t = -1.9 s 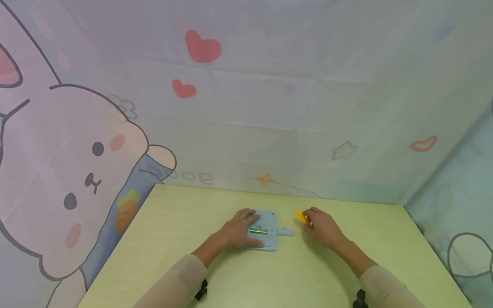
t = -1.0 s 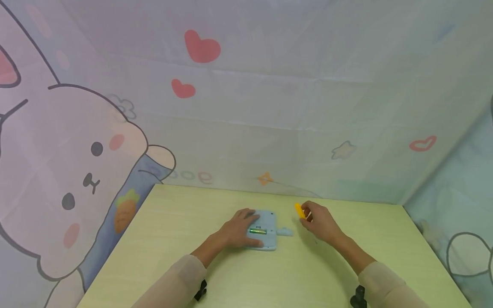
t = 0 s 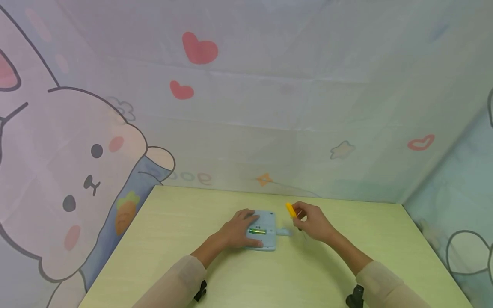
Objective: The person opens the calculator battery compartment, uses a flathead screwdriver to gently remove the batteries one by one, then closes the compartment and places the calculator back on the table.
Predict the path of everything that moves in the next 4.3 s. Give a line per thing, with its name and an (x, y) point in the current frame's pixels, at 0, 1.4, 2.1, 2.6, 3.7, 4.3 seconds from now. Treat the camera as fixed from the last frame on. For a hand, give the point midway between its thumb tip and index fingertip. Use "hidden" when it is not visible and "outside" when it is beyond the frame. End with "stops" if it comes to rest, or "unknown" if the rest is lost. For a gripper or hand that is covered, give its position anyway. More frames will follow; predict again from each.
yellow-handled screwdriver: (294, 216) (291, 219) (288, 219) (284, 219) (280, 220) (277, 223)
right hand: (287, 212) (283, 216) (281, 215) (277, 216) (274, 215) (270, 219)

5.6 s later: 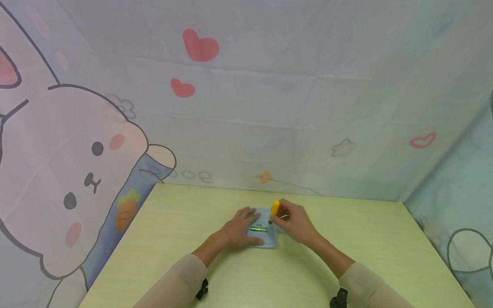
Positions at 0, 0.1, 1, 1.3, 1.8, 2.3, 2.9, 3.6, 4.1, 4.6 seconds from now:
yellow-handled screwdriver: (273, 214) (273, 214) (272, 213) (270, 214) (271, 215) (277, 218) (278, 218) (278, 216) (280, 217) (286, 217)

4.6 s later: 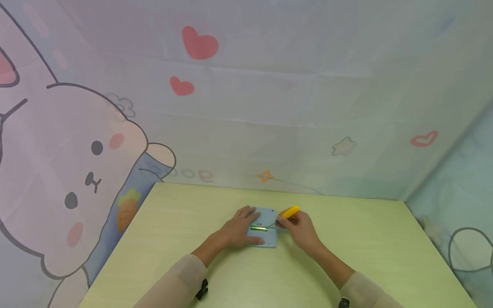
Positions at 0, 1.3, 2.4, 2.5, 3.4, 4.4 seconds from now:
yellow-handled screwdriver: (286, 216) (289, 214) (275, 214) (275, 213) (277, 215) (283, 213)

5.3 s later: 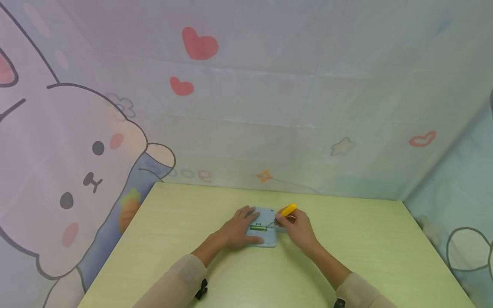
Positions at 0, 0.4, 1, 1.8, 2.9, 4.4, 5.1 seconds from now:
yellow-handled screwdriver: (283, 214) (281, 214) (280, 215) (294, 213) (299, 213) stops
right hand: (273, 212) (271, 213) (271, 212) (283, 210) (291, 209) (297, 209) (298, 212)

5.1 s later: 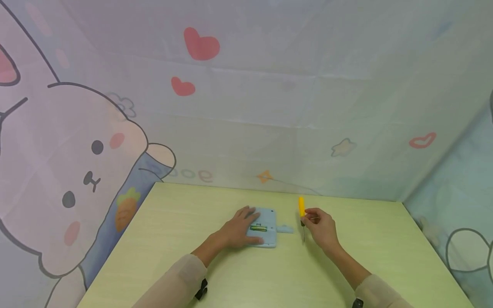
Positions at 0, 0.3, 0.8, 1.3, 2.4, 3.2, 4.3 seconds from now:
yellow-handled screwdriver: (302, 214) (301, 218) (300, 223) (300, 225) stops
right hand: (298, 211) (298, 215) (297, 219) (297, 220) (296, 224) (297, 224) (290, 220)

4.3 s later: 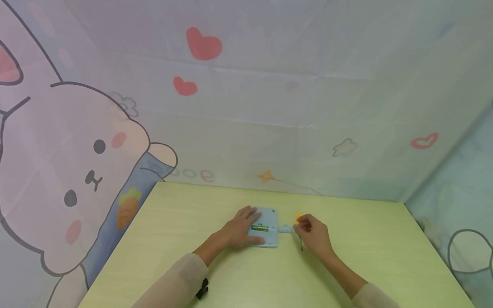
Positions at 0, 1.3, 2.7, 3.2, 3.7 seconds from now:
right hand: (292, 220) (277, 222) (264, 222) (260, 223) unknown

